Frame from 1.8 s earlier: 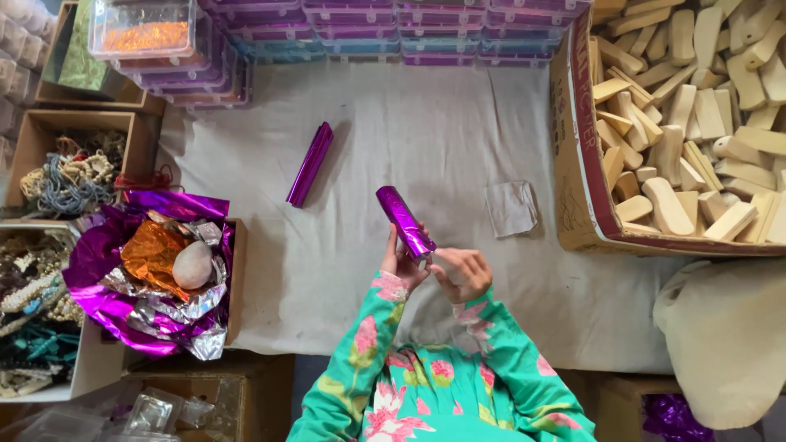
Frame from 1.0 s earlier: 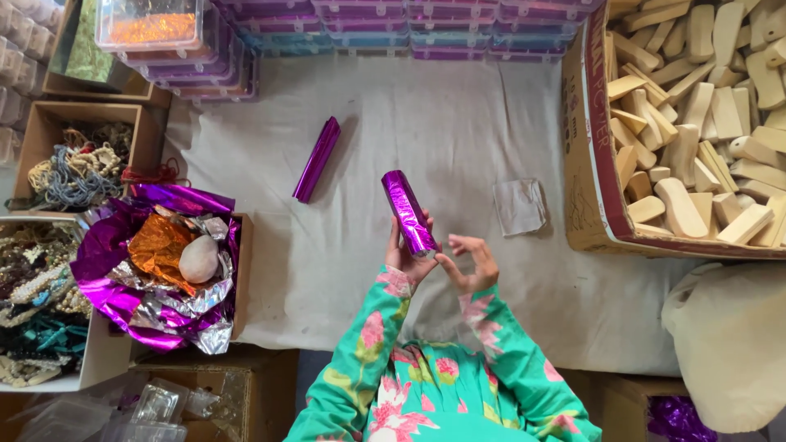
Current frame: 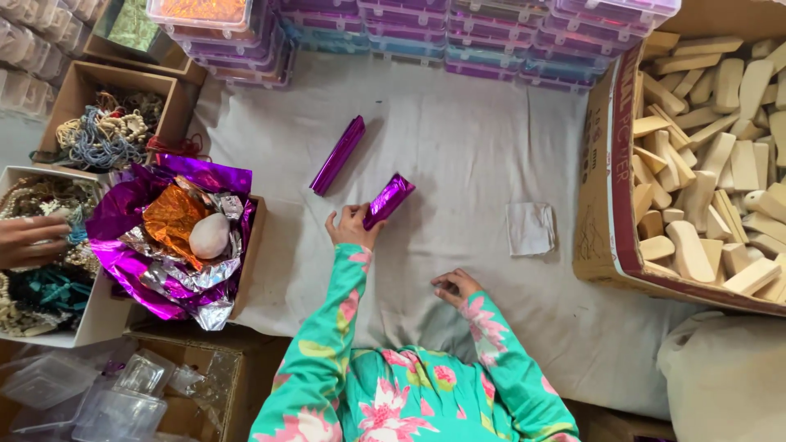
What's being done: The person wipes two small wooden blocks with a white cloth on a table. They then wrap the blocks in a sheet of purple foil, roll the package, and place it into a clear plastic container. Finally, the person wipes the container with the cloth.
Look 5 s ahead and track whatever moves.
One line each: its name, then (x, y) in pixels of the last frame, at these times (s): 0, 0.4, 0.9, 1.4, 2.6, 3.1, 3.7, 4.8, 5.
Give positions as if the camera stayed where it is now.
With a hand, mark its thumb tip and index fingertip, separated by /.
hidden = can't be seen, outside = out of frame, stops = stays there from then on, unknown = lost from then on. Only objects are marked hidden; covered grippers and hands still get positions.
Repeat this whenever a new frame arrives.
purple foil-wrapped package: (387, 201) (370, 171) (370, 168) (369, 167) (359, 165) (350, 167) stops
small white cloth: (531, 228) (531, 228) (531, 228) (531, 228) (531, 228) (531, 228) (527, 223) (526, 219) (535, 209)
left hand: (387, 223)/(370, 204) (369, 192)/(351, 172) (365, 185)/(350, 175) (359, 183)/(351, 176) (355, 179)/(343, 162) (444, 315)/(452, 288) outside outside outside
right hand: (437, 293)/(434, 282) (439, 291)/(436, 279) (443, 293)/(439, 282) (444, 294)/(440, 284) (444, 293)/(441, 284) (460, 274)/(459, 270) (499, 236)/(525, 216) (503, 232)/(522, 213) (521, 220)/(527, 206)

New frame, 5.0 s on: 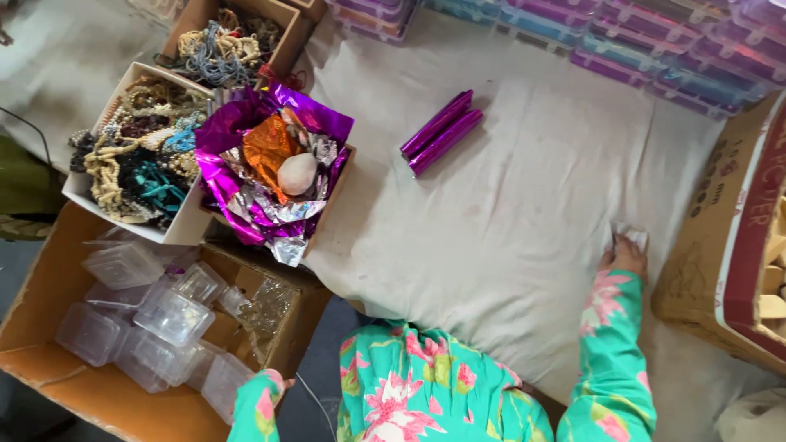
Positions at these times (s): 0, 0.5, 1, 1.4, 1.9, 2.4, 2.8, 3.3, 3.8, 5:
small white cloth: (629, 239) (576, 244) (468, 247) (466, 244) (467, 252) (484, 248) (506, 271) (547, 297) (545, 298) (542, 235)
clear plastic hinged container: hidden hidden hidden hidden (135, 363) (130, 319) (202, 205) (536, 217) (537, 217) (555, 210)
left hand: (281, 426)/(238, 411) (288, 353)/(268, 341) (206, 317)/(208, 315) (161, 353)/(184, 346) (130, 399)/(146, 397) (131, 353)/(132, 361) (227, 263)/(190, 271) (476, 264)/(496, 234) (500, 246)/(513, 227) (524, 178)/(543, 133)
right hand: (606, 247)/(617, 234) (553, 249)/(557, 251) (449, 258)/(459, 245) (449, 252)/(459, 242) (451, 258)/(460, 247) (470, 265)/(472, 258) (523, 281)/(523, 277) (570, 307)/(569, 305) (565, 308)/(561, 309) (529, 243)/(532, 233)

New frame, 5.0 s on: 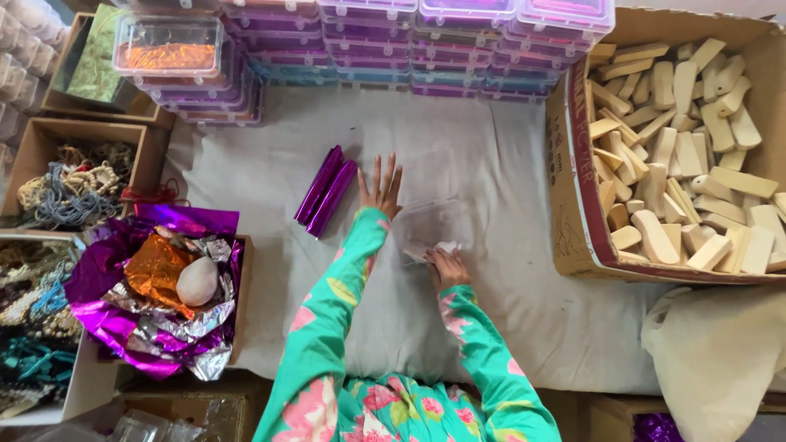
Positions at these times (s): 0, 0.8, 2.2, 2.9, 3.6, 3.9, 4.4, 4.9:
small white cloth: (437, 252) (419, 243) (423, 249) (421, 250) (417, 242) (430, 243) (412, 241) (406, 243)
clear plastic hinged container: (436, 230) (428, 240) (425, 242) (424, 242) (423, 238) (423, 243) stops
left hand: (402, 209)/(399, 167) (405, 276)/(388, 246) (397, 272)/(395, 253) (396, 275)/(394, 254) (396, 274)/(394, 253) (396, 274)/(394, 254) (396, 275)/(388, 252) (403, 278)/(385, 249)
right hand: (430, 263)/(428, 254) (434, 239)/(437, 232) (439, 232)/(439, 219) (426, 270)/(419, 246) (427, 241)/(427, 231) (412, 267)/(417, 248) (396, 271)/(399, 254) (396, 255)/(395, 240)

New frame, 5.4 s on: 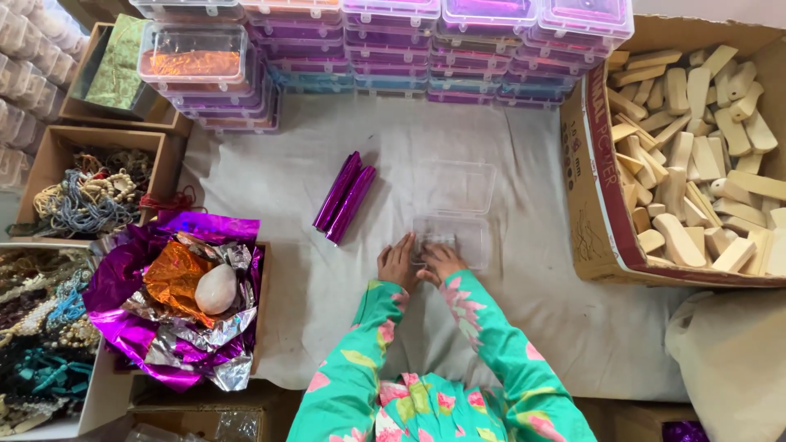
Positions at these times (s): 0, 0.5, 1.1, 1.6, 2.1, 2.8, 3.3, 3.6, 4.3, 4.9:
small white cloth: (435, 244) (459, 234) (434, 246) (443, 250) (430, 242) (461, 225) (459, 234) (435, 241) (448, 245) (434, 246)
right hand: (417, 275)/(421, 256) (440, 254)/(442, 236) (418, 275)/(418, 261) (430, 277)/(430, 262) (415, 268)/(420, 250) (447, 240)/(453, 227) (440, 251)/(447, 235) (422, 269)/(428, 250) (434, 271)/(434, 256) (427, 262)/(427, 252)

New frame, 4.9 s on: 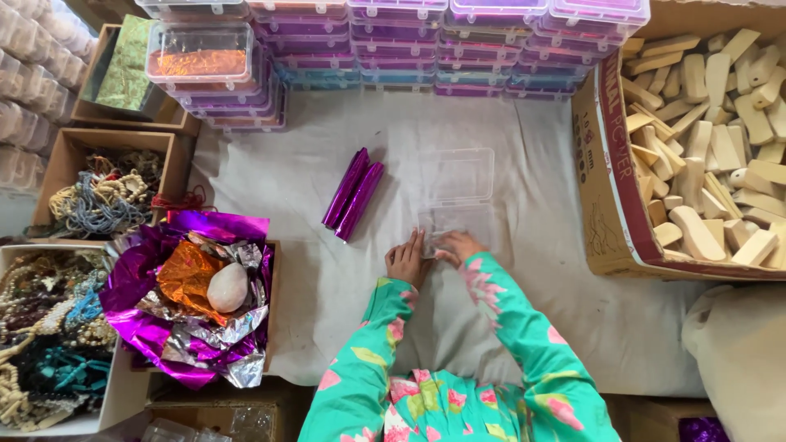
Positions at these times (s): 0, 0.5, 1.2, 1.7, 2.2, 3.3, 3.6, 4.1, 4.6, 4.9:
small white cloth: (442, 239) (442, 240) (467, 220) (471, 238) (437, 228) (463, 240) (437, 227) (468, 219) (466, 241) (437, 234)
right hand: (435, 256)/(436, 245) (425, 267)/(438, 249) (447, 242)/(457, 219) (456, 257)/(463, 240) (418, 261)/(423, 244) (446, 256)/(451, 242) (419, 254)/(423, 235) (452, 243)/(455, 220) (448, 259)/(456, 251) (413, 259)/(417, 244)

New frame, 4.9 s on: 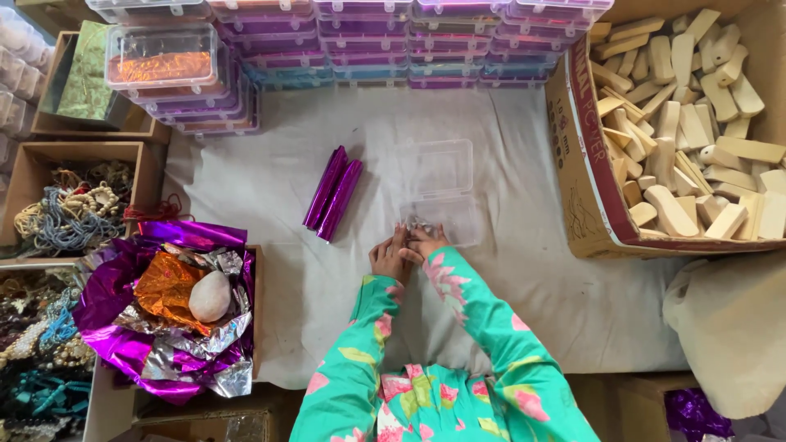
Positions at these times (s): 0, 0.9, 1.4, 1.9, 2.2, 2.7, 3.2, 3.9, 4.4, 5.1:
small white cloth: (422, 230) (456, 228) (420, 220) (456, 224) (416, 220) (456, 215) (459, 233) (416, 216) (457, 226) (500, 215)
right hand: (400, 257)/(403, 242) (438, 252)/(446, 236) (400, 254)/(406, 235) (443, 247)/(445, 240) (398, 249)/(404, 221) (440, 235)/(451, 212) (439, 246)/(448, 238) (404, 242)/(407, 220) (434, 249)/(446, 227) (491, 216)/(496, 207)

